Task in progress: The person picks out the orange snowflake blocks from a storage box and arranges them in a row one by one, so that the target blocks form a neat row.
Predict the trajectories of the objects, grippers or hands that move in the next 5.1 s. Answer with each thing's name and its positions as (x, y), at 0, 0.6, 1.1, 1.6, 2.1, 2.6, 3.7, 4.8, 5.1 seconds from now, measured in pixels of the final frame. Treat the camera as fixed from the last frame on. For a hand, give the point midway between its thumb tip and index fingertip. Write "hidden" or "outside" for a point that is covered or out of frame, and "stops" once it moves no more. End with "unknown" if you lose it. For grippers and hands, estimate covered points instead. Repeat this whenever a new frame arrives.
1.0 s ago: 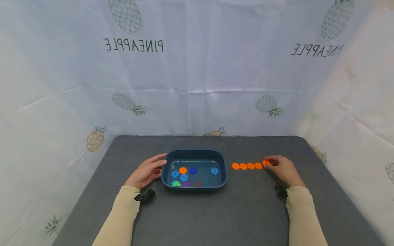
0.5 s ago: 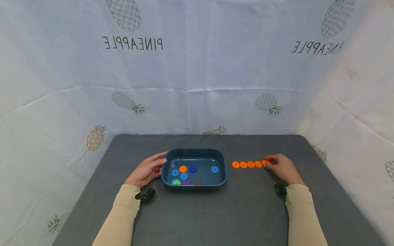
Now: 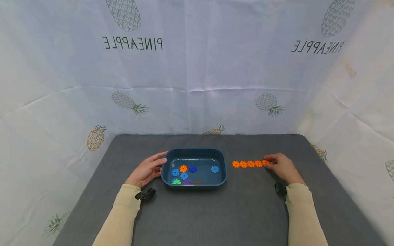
right hand: (266, 165) (254, 157) (203, 154) (180, 168) (177, 171) (178, 172) (178, 171) stops

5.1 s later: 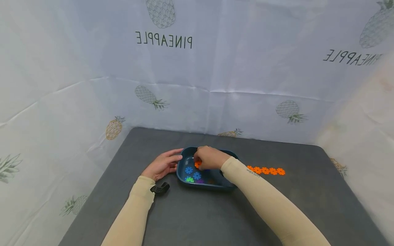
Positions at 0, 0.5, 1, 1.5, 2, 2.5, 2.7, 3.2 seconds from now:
orange snowflake block: (198, 164) (201, 158) (227, 154) (260, 159) (285, 165) (290, 168) stops
right hand: (196, 168) (199, 161) (226, 156) (261, 161) (284, 167) (290, 171) stops

